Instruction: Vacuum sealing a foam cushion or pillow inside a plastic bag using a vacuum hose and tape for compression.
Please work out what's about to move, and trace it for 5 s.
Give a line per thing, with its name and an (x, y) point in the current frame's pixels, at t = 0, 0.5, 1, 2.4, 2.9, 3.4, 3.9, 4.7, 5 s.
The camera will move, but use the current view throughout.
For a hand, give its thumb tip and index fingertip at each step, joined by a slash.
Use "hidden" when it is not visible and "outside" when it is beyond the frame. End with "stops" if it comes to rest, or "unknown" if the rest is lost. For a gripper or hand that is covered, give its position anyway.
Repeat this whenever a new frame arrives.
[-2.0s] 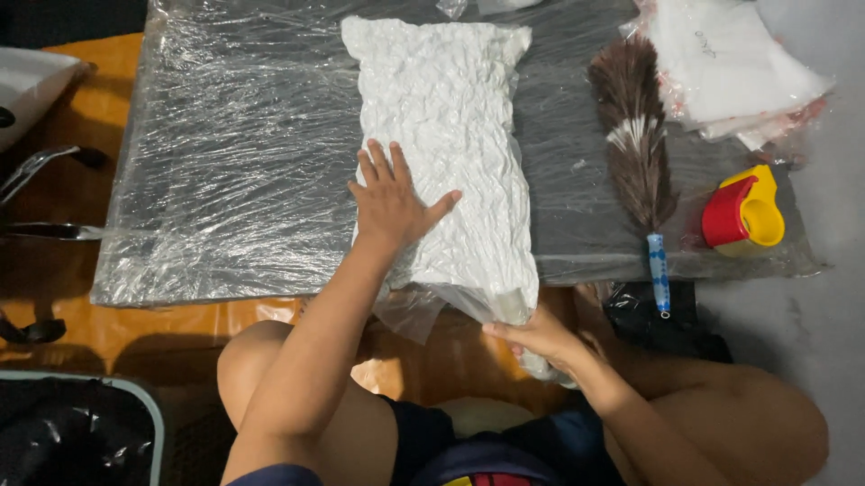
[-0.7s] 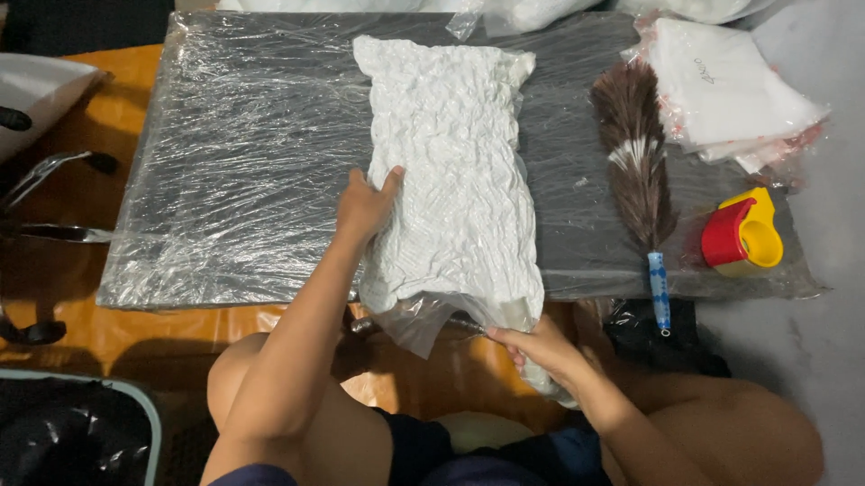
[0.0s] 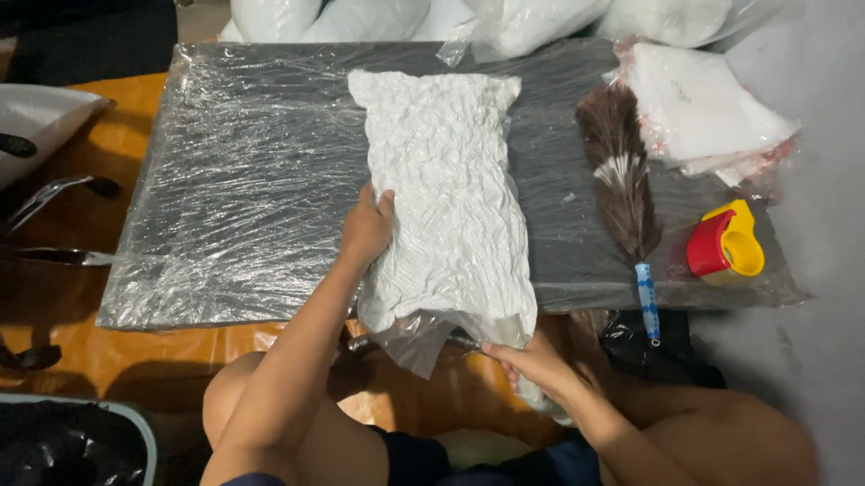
left hand: (387, 192)/(369, 185) (433, 188)/(413, 151) (510, 137)/(461, 90) (494, 90)/(470, 91) (425, 83)/(400, 91) (414, 92)/(381, 83) (479, 241)/(434, 190) (477, 237)/(431, 187) (475, 232)/(430, 187)
right hand: (486, 346)/(504, 360) (487, 352)/(493, 356) (486, 351)/(490, 354) (490, 364)/(489, 354) (489, 364)/(491, 355) (489, 349)/(496, 354) (488, 337)/(505, 352) stops

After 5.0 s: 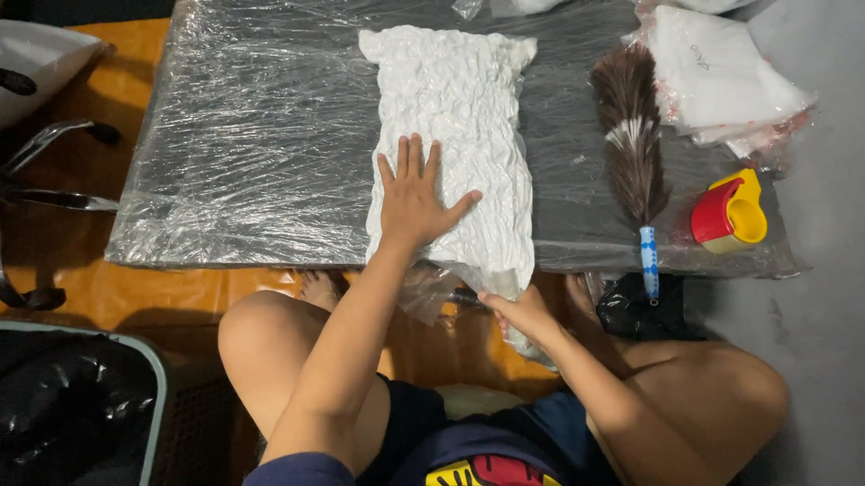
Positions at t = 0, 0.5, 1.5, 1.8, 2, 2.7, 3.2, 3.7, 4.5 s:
vacuum hose with pale nozzle: (520, 337) (526, 335) (523, 328) (524, 325) (522, 325) (513, 328) (508, 329) (507, 329) (502, 323)
left hand: (477, 192)/(435, 147) (404, 164)/(375, 186) (398, 158)/(382, 176) (457, 187)/(383, 151) (458, 195)/(384, 147) (477, 209)/(448, 172) (480, 213)/(448, 172) (479, 214)/(445, 173) (471, 202)/(442, 164)
right hand: (485, 299)/(500, 315) (485, 294)/(503, 311) (481, 286)/(498, 302) (484, 282)/(501, 298) (481, 280)/(499, 298) (471, 279)/(489, 297) (471, 280)/(488, 298) (471, 282)/(486, 295) (461, 265)/(482, 291)

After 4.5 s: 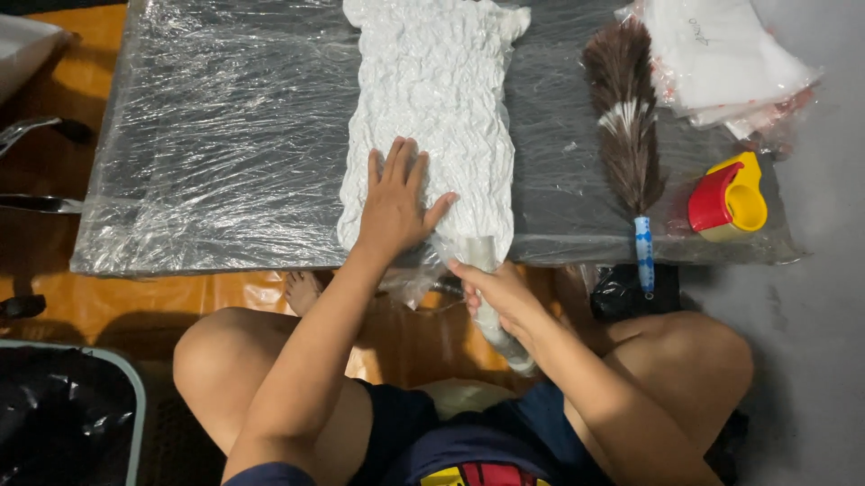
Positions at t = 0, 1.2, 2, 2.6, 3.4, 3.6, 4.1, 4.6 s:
vacuum hose with pale nozzle: (492, 321) (479, 322) (482, 323) (486, 321) (479, 328) (479, 331) (485, 338) (490, 352)
left hand: (455, 195)/(423, 155) (484, 304)/(483, 318) (485, 298)/(483, 300) (514, 310)/(490, 302) (508, 331)/(489, 313) (504, 336)/(490, 322) (504, 346)/(488, 333) (508, 360)/(489, 345)
right hand: (447, 262)/(470, 289) (456, 259)/(458, 269) (455, 250)/(465, 270) (466, 238)/(475, 254) (471, 225)/(469, 236) (469, 223)/(468, 239) (473, 228)/(469, 243) (477, 223)/(482, 238)

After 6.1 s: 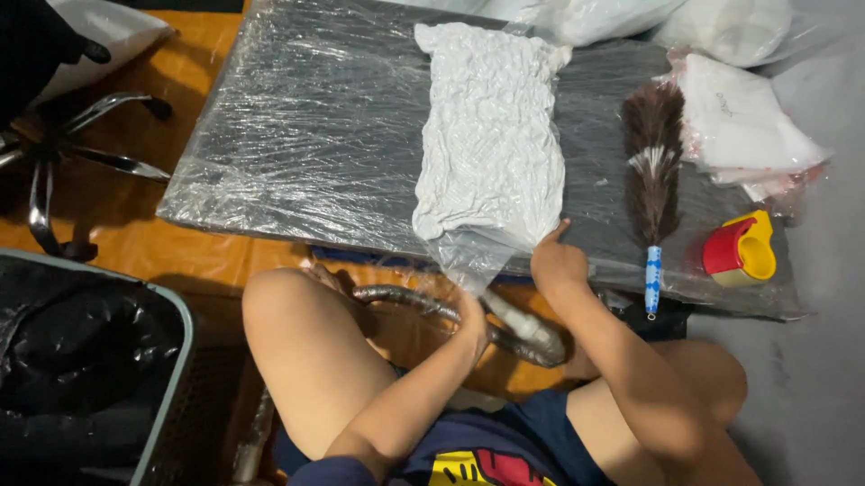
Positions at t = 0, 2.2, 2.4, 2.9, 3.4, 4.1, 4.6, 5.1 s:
white pillow in clear plastic bag: (493, 139) hidden (475, 157) (488, 144) (501, 145) (543, 101) (550, 165) (549, 179)
left hand: (467, 274)/(468, 283) outside outside (255, 477)/outside (450, 187)/(415, 194) (644, 182)/(616, 142) (594, 226)/(584, 205) (509, 173)/(484, 186)

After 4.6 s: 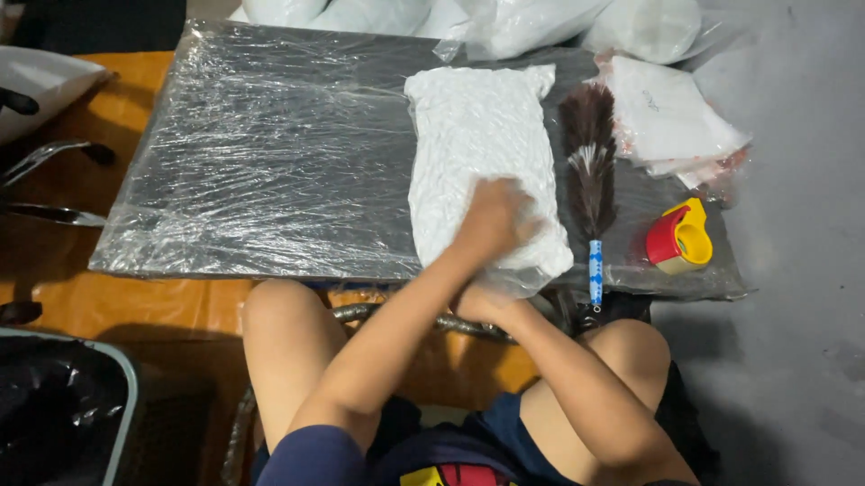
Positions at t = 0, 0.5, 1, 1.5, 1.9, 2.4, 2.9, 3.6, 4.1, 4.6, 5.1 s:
white pillow in clear plastic bag: (484, 169) (485, 182) (416, 105) (421, 151) (429, 146) (427, 164) (432, 153) (427, 155) (426, 157) stops
left hand: (530, 225)/(520, 205) (444, 181)/(426, 194) (466, 128)/(436, 92) (485, 212)/(473, 173) (436, 203)/(435, 213) (350, 210)/(370, 218) (367, 218)/(339, 222) (473, 278)/(469, 278) (469, 282)/(471, 282) (476, 282)/(473, 279) (471, 287)/(465, 284)
right hand: (450, 289)/(454, 292) (450, 301)/(463, 311) (439, 284)/(446, 286) (452, 277)/(462, 286) (468, 273)/(475, 270) (471, 262)/(473, 259) (464, 270)/(467, 273) (472, 285)/(483, 276) (472, 302)/(480, 267) (467, 305)/(467, 288) (458, 326)/(465, 303)

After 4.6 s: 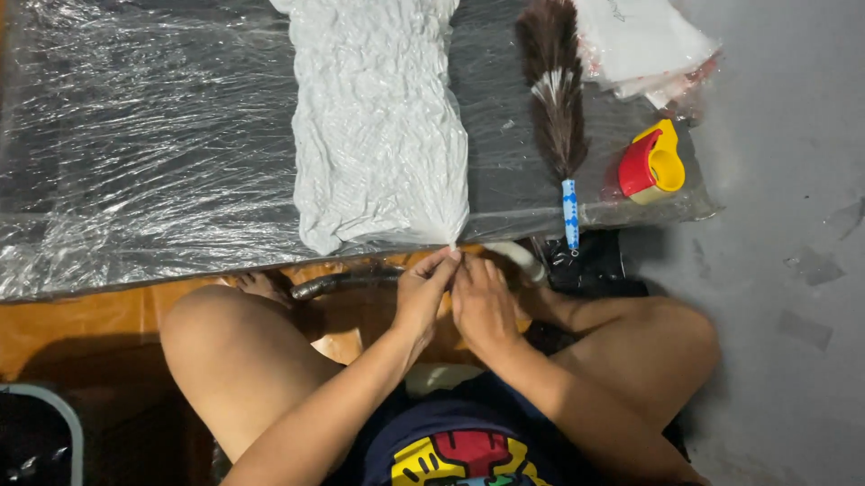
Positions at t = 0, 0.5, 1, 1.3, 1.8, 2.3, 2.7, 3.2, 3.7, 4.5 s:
white pillow in clear plastic bag: (378, 119) (375, 117) (375, 116) (370, 119) (374, 127) (373, 122) (373, 122) (377, 141) (380, 144) (375, 149)
red and yellow tape dispenser: (651, 163) (651, 163) (651, 163) (651, 163) (646, 157) (667, 144) (563, 199) (516, 254) (478, 284) (489, 274)
left hand: (460, 255)/(455, 250) (454, 258)/(445, 255) (441, 256)/(445, 259) (436, 253)/(443, 261) (441, 254)/(442, 262) (440, 257)/(449, 264) (439, 249)/(448, 258) (427, 253)/(442, 258) (427, 258)/(446, 255) (434, 263)/(444, 253)
right hand: (454, 281)/(452, 264) (447, 304)/(450, 278) (447, 319)/(445, 288) (568, 193)/(568, 181) (611, 159)/(650, 165) (651, 158)/(669, 166) (603, 210)/(581, 184) (553, 258)/(534, 244) (497, 318)/(514, 296) (517, 275)/(510, 278)

